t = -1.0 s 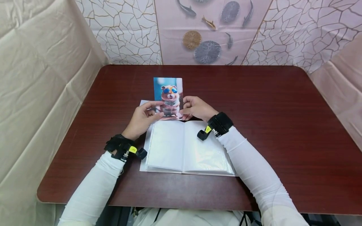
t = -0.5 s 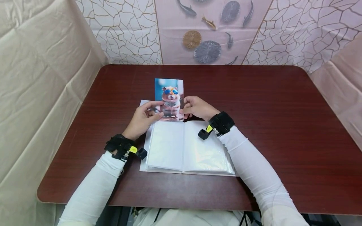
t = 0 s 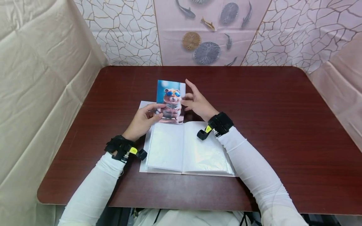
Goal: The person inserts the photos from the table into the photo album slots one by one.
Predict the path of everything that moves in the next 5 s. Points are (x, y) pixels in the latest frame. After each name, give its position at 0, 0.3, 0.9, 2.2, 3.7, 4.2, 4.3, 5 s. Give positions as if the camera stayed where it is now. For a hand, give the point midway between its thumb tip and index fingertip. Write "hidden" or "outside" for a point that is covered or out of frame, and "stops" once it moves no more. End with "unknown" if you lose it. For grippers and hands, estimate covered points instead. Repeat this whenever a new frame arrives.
photo of hamster in sunglasses: (170, 102) (171, 103) (173, 103) (174, 105) (177, 102) (172, 108) (172, 109) (171, 113)
right hand: (188, 91) (187, 93) (189, 92) (187, 94) (188, 91) (184, 97) stops

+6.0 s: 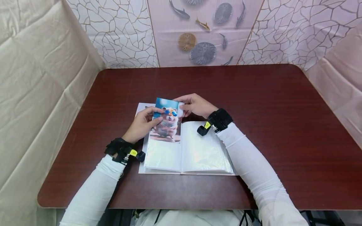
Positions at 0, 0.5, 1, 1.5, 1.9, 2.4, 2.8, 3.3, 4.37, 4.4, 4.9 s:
photo of hamster in sunglasses: (167, 121) (167, 124) (166, 127) (166, 131) (165, 136) (165, 142) (164, 146) stops
left hand: (167, 115) (167, 112) (165, 110) (166, 113) (166, 115) (166, 119) (167, 121) (162, 114) (147, 111) (147, 111) (150, 115)
right hand: (180, 105) (179, 107) (179, 110) (178, 112) (177, 116) (177, 118) (178, 121) (179, 122) (204, 130) (204, 130) (211, 128)

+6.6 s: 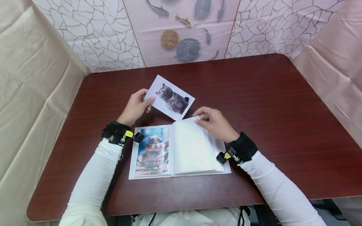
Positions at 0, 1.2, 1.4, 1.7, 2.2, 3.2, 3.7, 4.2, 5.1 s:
photo of gray cat: (169, 99) (171, 97) (172, 97) (173, 98) (173, 100) (175, 102) (178, 100) (177, 101) (176, 102)
left hand: (159, 97) (160, 96) (160, 96) (162, 97) (163, 98) (168, 100) (171, 103) (172, 108) (167, 109)

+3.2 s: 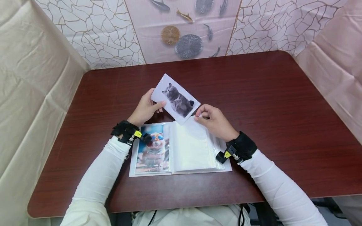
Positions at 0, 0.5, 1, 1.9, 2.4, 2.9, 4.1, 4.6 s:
photo of gray cat: (175, 99) (179, 98) (178, 98) (176, 99) (179, 99) (179, 100) (182, 100) (184, 103)
left hand: (168, 98) (172, 100) (173, 106) (168, 106) (174, 99) (175, 101) (179, 99) (180, 103)

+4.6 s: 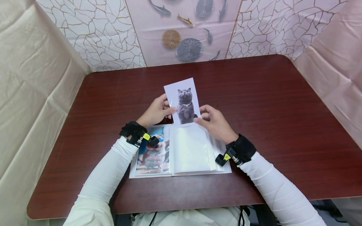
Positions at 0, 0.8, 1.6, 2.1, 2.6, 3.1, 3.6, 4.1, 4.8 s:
photo of gray cat: (184, 105) (184, 106) (185, 109) (185, 112) (186, 115) (187, 116) (186, 116) (187, 118) (188, 124)
left hand: (180, 105) (176, 92) (178, 96) (180, 99) (181, 103) (181, 104) (182, 103) (183, 106) (184, 109)

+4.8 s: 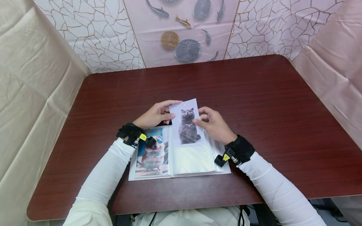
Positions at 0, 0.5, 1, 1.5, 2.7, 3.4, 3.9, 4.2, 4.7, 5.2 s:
photo of gray cat: (187, 124) (187, 126) (187, 126) (188, 131) (190, 139) (190, 144) (191, 146) stops
left hand: (182, 109) (183, 111) (184, 111) (185, 114) (186, 119) (187, 121) (187, 122) (188, 123) (180, 121) (159, 121)
right hand: (199, 118) (198, 117) (198, 117) (197, 117) (198, 117) (198, 120) (198, 121) (198, 120) (197, 122) (197, 127)

